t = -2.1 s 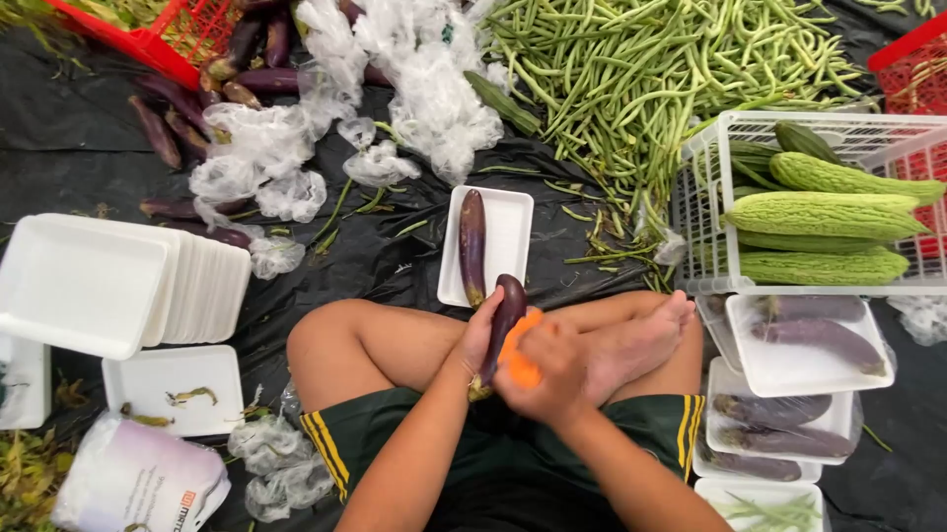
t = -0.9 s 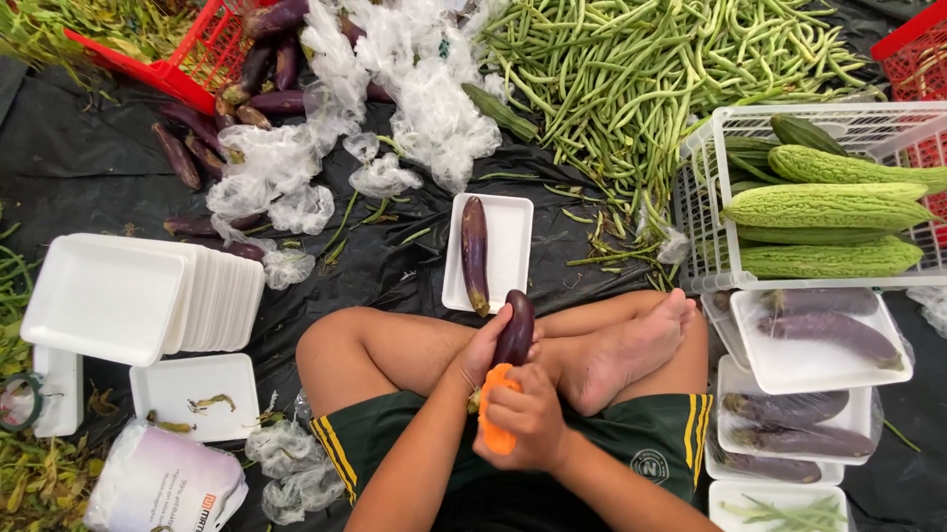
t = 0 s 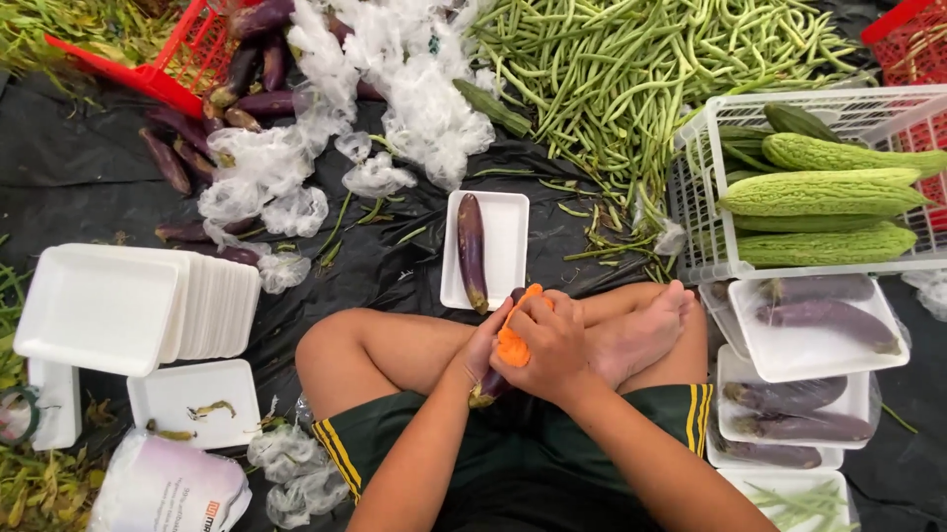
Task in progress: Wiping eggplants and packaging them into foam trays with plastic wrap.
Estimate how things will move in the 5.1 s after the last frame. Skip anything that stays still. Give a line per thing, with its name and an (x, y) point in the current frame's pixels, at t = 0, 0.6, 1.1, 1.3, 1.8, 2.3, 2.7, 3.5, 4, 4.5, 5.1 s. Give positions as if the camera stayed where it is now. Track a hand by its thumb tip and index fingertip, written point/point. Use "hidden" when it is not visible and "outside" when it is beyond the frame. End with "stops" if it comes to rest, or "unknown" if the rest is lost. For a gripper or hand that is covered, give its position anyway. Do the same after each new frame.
purple eggplant: (502, 355) (517, 352) (518, 342) (514, 359) (521, 342) (515, 348) (517, 346) (517, 345) (513, 347) (519, 335) (521, 344)
orange cloth: (518, 328) (530, 321) (608, 288) (525, 345) (578, 276) (503, 408) (612, 305) (685, 271) (502, 417) (517, 338) (584, 294)
left hand: (507, 291)/(538, 302) (531, 294)/(550, 308) (514, 294)/(551, 300) (511, 303)/(550, 312) (518, 296)/(552, 311) (523, 320)/(543, 312) (513, 302)/(550, 306) (513, 301)/(549, 299) (510, 313)/(546, 306) (507, 294)/(532, 313) (509, 298)/(540, 314)
right hand: (492, 342)/(508, 332) (522, 305)/(527, 318) (582, 293)/(599, 283) (495, 351)/(512, 344) (540, 309)/(563, 274) (484, 428)/(486, 412) (585, 318)/(605, 303) (653, 265)/(684, 249) (490, 438)/(489, 415) (493, 309)/(503, 286) (563, 332)/(575, 293)

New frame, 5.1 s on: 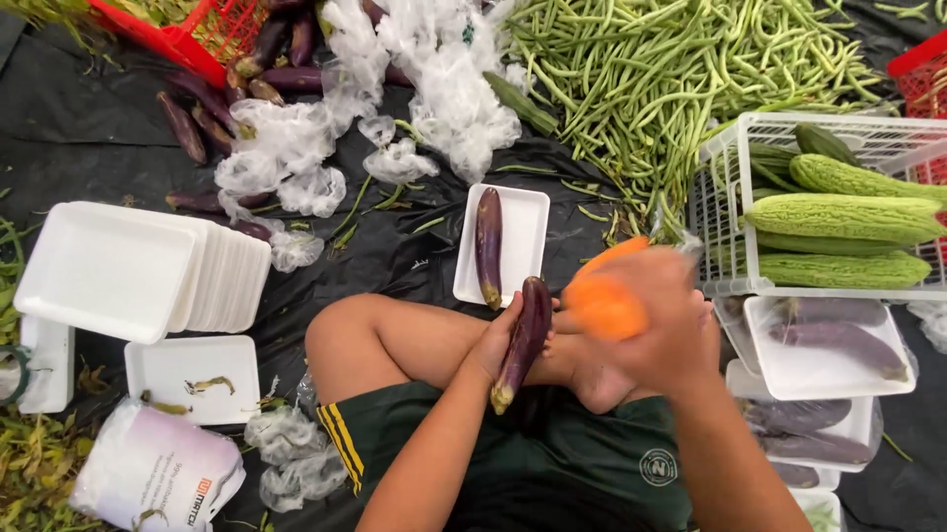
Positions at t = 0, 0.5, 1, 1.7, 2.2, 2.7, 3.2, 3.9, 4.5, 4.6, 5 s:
purple eggplant: (525, 341) (522, 337) (517, 340) (522, 344) (517, 349) (517, 368) (525, 355) (517, 374) (517, 356) (518, 353) (536, 341)
orange cloth: (605, 293) (504, 375) (642, 301) (599, 310) (491, 409) (529, 313) (547, 357) (537, 365) (542, 366) (543, 360) (609, 294)
left hand: (516, 294)/(545, 312) (520, 299)/(544, 293) (516, 287)/(546, 297) (517, 294)/(557, 302) (509, 299)/(547, 311) (509, 295)/(561, 304) (540, 314)/(551, 304) (529, 312)/(537, 323) (511, 292)/(529, 311) (503, 291)/(521, 301) (519, 300)/(555, 315)
right hand: (581, 329)/(596, 291) (485, 390)/(501, 371) (673, 297)/(658, 288) (565, 328)/(593, 314) (475, 415)/(482, 403) (503, 311)/(526, 314) (522, 378)/(532, 366) (513, 385)/(525, 365) (518, 380)/(536, 357) (521, 372)/(535, 352) (577, 299)/(617, 286)

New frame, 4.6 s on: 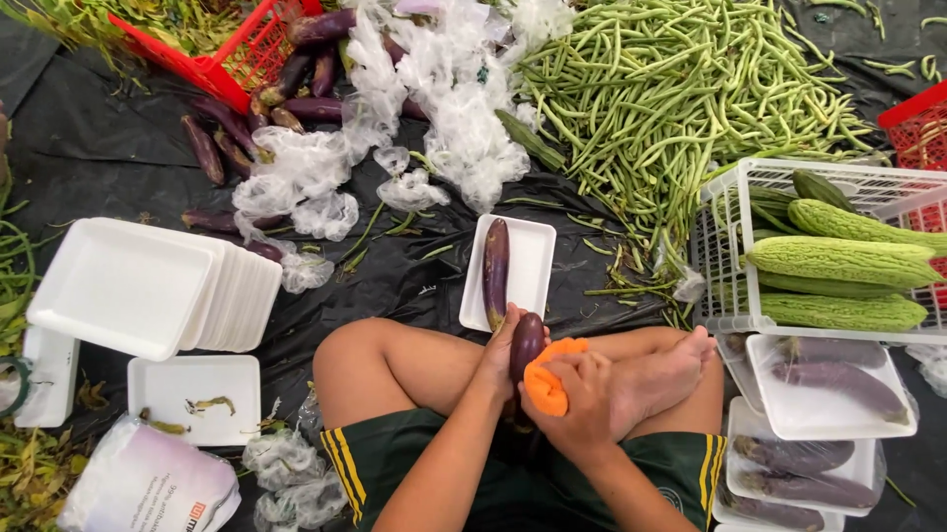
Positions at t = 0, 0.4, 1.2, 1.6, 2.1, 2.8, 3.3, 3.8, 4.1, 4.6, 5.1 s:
purple eggplant: (524, 369) (541, 358) (529, 362) (525, 363) (513, 353) (522, 359) (525, 365) (530, 359) (532, 362) (532, 362) (542, 366)
orange cloth: (549, 377) (615, 312) (550, 338) (522, 453) (510, 371) (499, 389) (662, 312) (505, 422) (583, 352) (503, 429) (648, 310)
left hand: (510, 308)/(527, 318) (525, 317)/(561, 333) (512, 303)/(553, 333) (518, 319)/(547, 348) (502, 313)/(541, 328) (511, 321)/(541, 326) (517, 311)/(560, 331) (523, 314)/(550, 325) (529, 320)/(555, 334) (536, 328)/(557, 341) (542, 324)/(560, 338)
right hand: (527, 388)/(541, 369) (584, 316)/(623, 304) (597, 340)/(616, 332) (520, 465)/(520, 446) (492, 386)/(508, 363) (491, 403)/(501, 376) (606, 337)/(654, 297) (544, 386)/(633, 362) (607, 376)/(662, 338) (502, 454)/(504, 422) (578, 321)/(623, 309)

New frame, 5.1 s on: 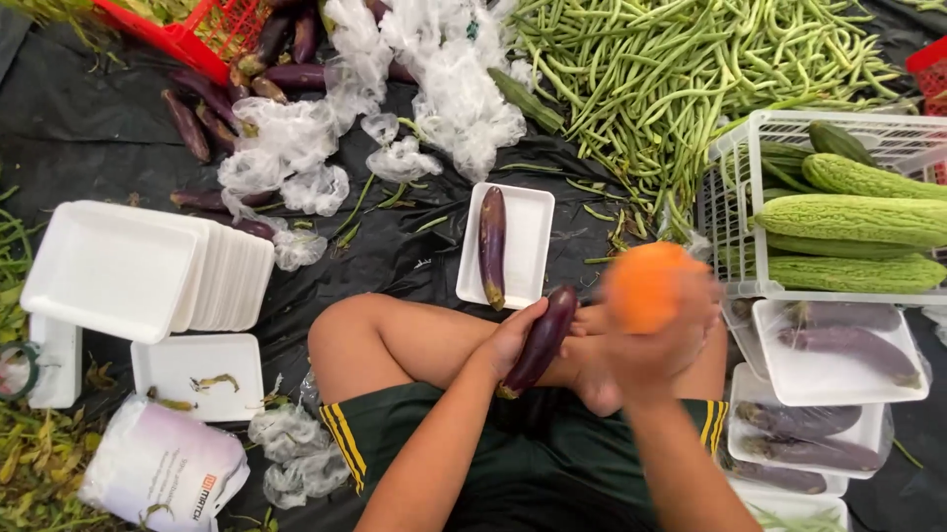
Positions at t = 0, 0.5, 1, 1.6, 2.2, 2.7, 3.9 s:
purple eggplant: (542, 343) (533, 334) (539, 347) (529, 339) (522, 344) (520, 330) (527, 349)
orange cloth: (648, 285) (513, 366) (557, 274) (558, 301) (542, 281) (515, 362) (527, 296)
left hand: (541, 300)/(560, 314) (517, 288)/(546, 288) (537, 296)/(563, 331) (518, 284)/(553, 303) (504, 298)/(539, 302) (506, 290)/(538, 276) (519, 294)/(553, 284)
right hand: (576, 297)/(623, 284) (492, 382)/(506, 354) (540, 285)/(557, 273) (538, 319)/(560, 301) (524, 289)/(540, 284) (491, 381)/(513, 359) (498, 303)/(530, 300)

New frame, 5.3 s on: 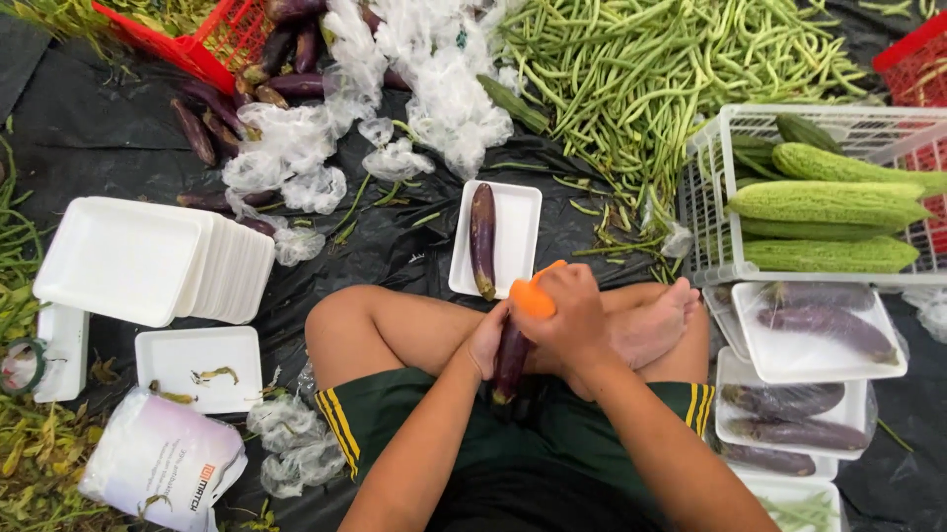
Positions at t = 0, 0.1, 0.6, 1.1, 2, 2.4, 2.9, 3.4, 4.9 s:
purple eggplant: (512, 350) (507, 354) (507, 357) (514, 352) (524, 359) (524, 354) (521, 342) (544, 346) (582, 290)
orange cloth: (534, 294) (522, 301) (506, 335) (497, 374) (569, 307) (597, 291) (574, 294) (588, 291) (617, 282)
left hand: (509, 299)/(536, 310) (509, 298)/(538, 306) (510, 327)/(541, 312) (519, 307)/(550, 301) (539, 323)/(555, 308) (534, 308)/(556, 314) (517, 295)/(531, 294) (541, 287)/(559, 318) (617, 288)/(589, 277)
right hand: (501, 309)/(530, 301) (493, 311)/(523, 305) (480, 353)/(509, 334) (477, 387)/(496, 370) (552, 295)/(568, 305) (601, 265)/(597, 289) (573, 305)/(572, 274) (582, 277)/(575, 272) (627, 250)/(606, 264)

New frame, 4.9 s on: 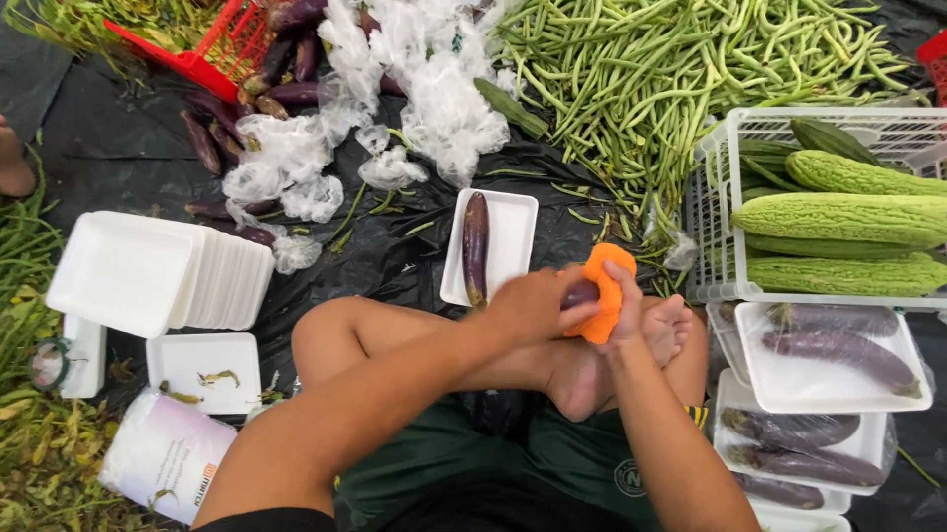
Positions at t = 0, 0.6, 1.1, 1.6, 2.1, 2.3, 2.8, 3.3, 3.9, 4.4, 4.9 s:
purple eggplant: (562, 300) (519, 316) (512, 368) (500, 381) (502, 343) (537, 353) (524, 382) (512, 414) (508, 436) (504, 433) (510, 373)
orange cloth: (602, 291) (578, 299) (549, 337) (529, 359) (479, 311) (493, 315) (500, 317) (492, 353) (492, 385) (499, 378) (473, 323)
left hand: (596, 299)/(571, 287) (514, 271)/(538, 288) (516, 345)/(532, 333) (498, 351)/(512, 333) (487, 327)/(493, 309) (474, 330)/(502, 306) (489, 351)/(508, 346) (477, 336)/(479, 328) (469, 353)/(509, 355) (468, 352)/(495, 351) (452, 302)/(459, 291)
right hand: (612, 259)/(591, 273) (596, 265)/(570, 270) (556, 303)/(529, 318) (528, 305)/(509, 318) (481, 379)/(514, 328) (498, 370)/(530, 322) (508, 423)/(508, 364) (517, 450)/(506, 399) (521, 467)/(493, 423) (521, 461)/(490, 417) (500, 399)/(509, 345)

